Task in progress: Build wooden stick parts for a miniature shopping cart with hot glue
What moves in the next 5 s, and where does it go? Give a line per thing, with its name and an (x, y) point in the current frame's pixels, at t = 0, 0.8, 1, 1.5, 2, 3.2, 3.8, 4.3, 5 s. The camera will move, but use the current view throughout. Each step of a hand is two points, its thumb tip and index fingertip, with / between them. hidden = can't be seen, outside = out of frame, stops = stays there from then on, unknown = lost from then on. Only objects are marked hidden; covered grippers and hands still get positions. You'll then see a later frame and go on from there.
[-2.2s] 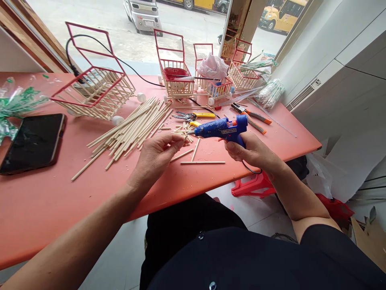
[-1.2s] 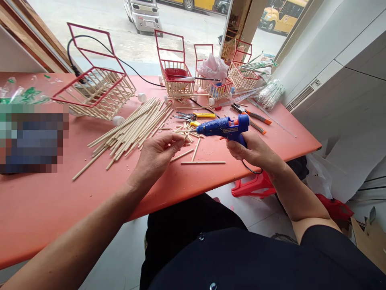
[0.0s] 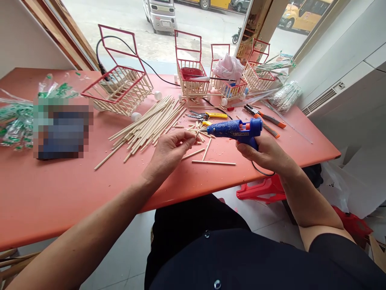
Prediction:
blue hot glue gun: (238, 130) (239, 129) (238, 130) (238, 130) (240, 130) (244, 129) (272, 122) (277, 123) (277, 123)
left hand: (197, 138)/(200, 142) (197, 139)/(200, 143) (197, 139)/(200, 143) (198, 139)/(200, 143) (199, 141)/(200, 144) (200, 142)/(201, 146) (200, 140)/(197, 139) (205, 140)/(198, 141) (204, 136)/(196, 145)
right hand: (233, 145)/(244, 151) (232, 144)/(247, 152) (232, 144)/(246, 151) (232, 146)/(245, 151) (233, 146)/(245, 152) (234, 144)/(236, 138) (270, 130)/(277, 123) (237, 124)/(233, 125) (190, 133)/(194, 136)

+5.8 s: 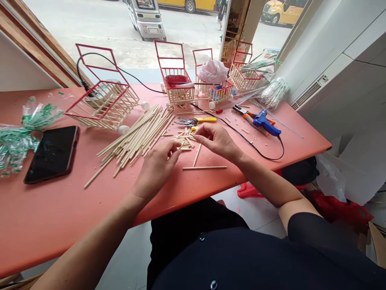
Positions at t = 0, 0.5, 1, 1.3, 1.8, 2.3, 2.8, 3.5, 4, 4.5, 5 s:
short wooden stick piece: (192, 135) (189, 136) (187, 139) (186, 138) (186, 139) stops
long wooden stick: (176, 155) (175, 156) (173, 159) (173, 159) (174, 159) (173, 160) (174, 160) (172, 162) stops
left hand: (180, 150)/(181, 151) (190, 147)/(185, 142) (189, 147)/(183, 143) (189, 147)/(183, 142) (189, 149)/(184, 143) (189, 148)/(183, 144) (191, 150)/(182, 146) (190, 148)/(183, 143) (186, 148)/(184, 139) (187, 149)/(184, 141) (189, 149)/(186, 142)

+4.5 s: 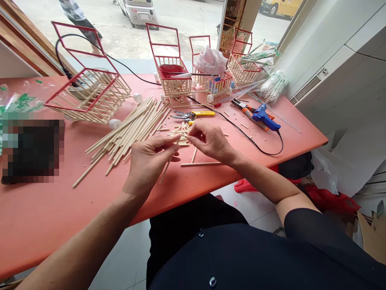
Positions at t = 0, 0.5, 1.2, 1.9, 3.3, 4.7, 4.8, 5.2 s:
short wooden stick piece: (184, 135) (184, 137) (183, 137) (182, 142) stops
long wooden stick: (169, 160) (170, 160) (169, 162) (165, 166) stops
left hand: (186, 144)/(182, 135) (187, 145)/(183, 137) (187, 146)/(183, 138) (187, 147)/(181, 143) (180, 149)/(182, 148) (182, 147)/(180, 144) stops
right hand: (187, 137)/(193, 140) (188, 138)/(192, 141) (187, 139)/(192, 141) (184, 141)/(188, 143) (186, 145)/(190, 148) (182, 144)/(189, 146) stops

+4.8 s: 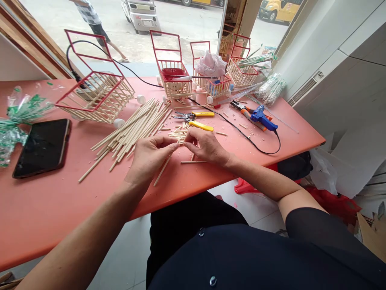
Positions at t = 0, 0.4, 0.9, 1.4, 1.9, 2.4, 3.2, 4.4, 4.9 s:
black smartphone: (43, 147) (43, 147) (43, 147) (43, 147) (43, 147) (51, 136) (50, 137) hidden hidden
left hand: (182, 145)/(180, 143) (181, 144)/(179, 144) (182, 144)/(179, 142) (174, 137)/(175, 144) (156, 132)/(155, 138) (85, 140)/(35, 118) (91, 140)/(18, 120) unknown

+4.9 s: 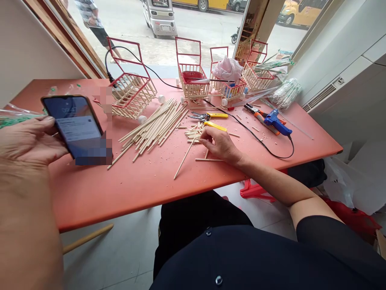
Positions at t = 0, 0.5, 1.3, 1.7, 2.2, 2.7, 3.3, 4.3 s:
black smartphone: hidden (112, 113) (142, 111) (142, 111) (140, 110) (140, 108) (139, 108) (136, 108)

